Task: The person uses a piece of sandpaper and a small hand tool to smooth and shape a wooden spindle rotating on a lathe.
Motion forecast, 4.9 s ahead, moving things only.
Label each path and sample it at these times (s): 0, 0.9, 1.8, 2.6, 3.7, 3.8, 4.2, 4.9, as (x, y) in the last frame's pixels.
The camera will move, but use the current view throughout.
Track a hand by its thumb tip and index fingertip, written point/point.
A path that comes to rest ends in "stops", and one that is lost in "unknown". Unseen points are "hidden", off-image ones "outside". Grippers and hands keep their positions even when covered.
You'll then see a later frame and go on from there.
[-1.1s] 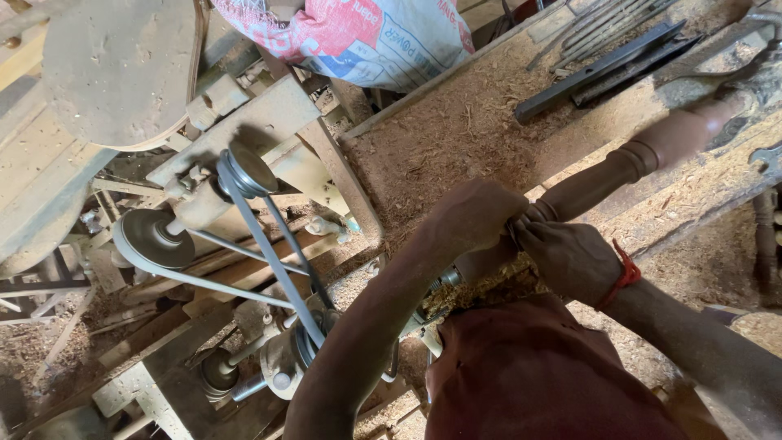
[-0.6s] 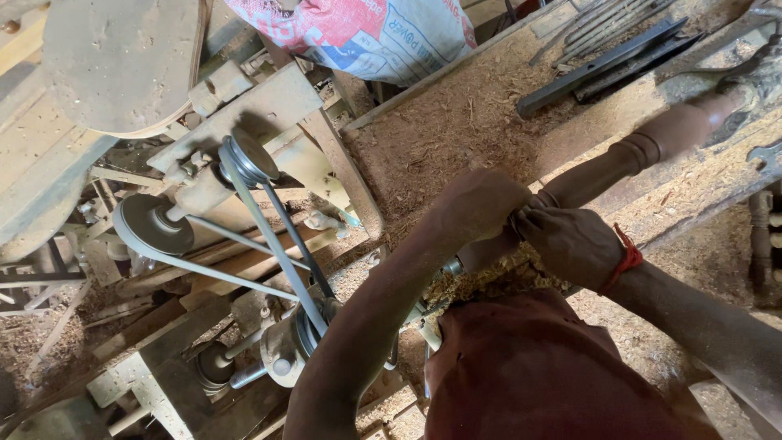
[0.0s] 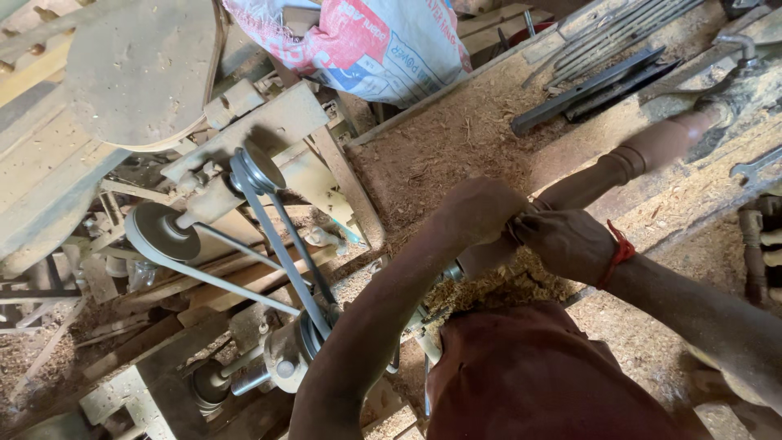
folded brown sandpaper: (518, 225) (525, 222) (523, 223) (520, 220) (520, 219) (519, 221) (519, 219) (527, 207)
left hand: (506, 221)/(512, 223) (511, 218)/(522, 209) (504, 215)/(510, 210) (504, 217)/(507, 209) (500, 213)/(511, 206) (499, 215)/(508, 206) (504, 214)/(511, 207) (532, 199)/(531, 198)
right hand: (533, 233)/(516, 232) (514, 232)/(525, 212) (506, 232)/(524, 218) (508, 227)/(518, 206) (510, 229)/(522, 201) (507, 232)/(519, 208) (512, 231)/(521, 205) (530, 222)/(533, 218)

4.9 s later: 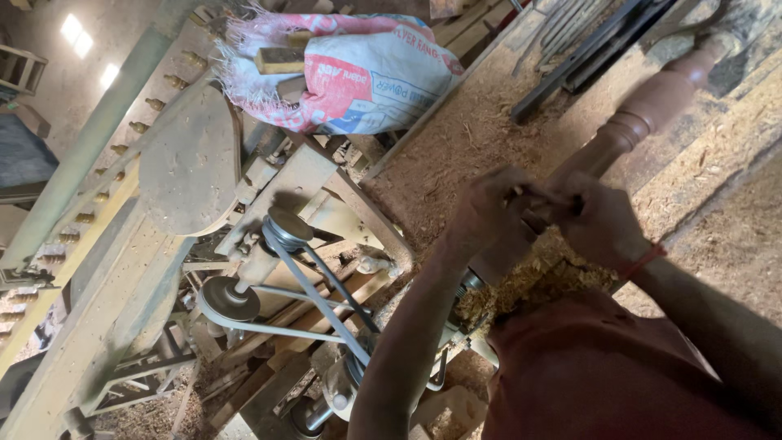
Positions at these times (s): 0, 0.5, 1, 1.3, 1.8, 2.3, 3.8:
folded brown sandpaper: (541, 198) (669, 237) (692, 232) (702, 232) (634, 210) (593, 211) (570, 223)
left hand: (539, 192)/(540, 190) (540, 241)/(540, 221) (590, 238)/(546, 194) (588, 234)/(542, 195) (581, 233)/(549, 199) (546, 229)/(553, 202) (560, 214)/(559, 208)
right hand: (552, 211)/(556, 207) (674, 248)/(685, 258) (696, 246)/(706, 249) (707, 245)/(722, 244) (640, 217)/(649, 211) (596, 213)/(604, 202) (564, 233)/(563, 217)

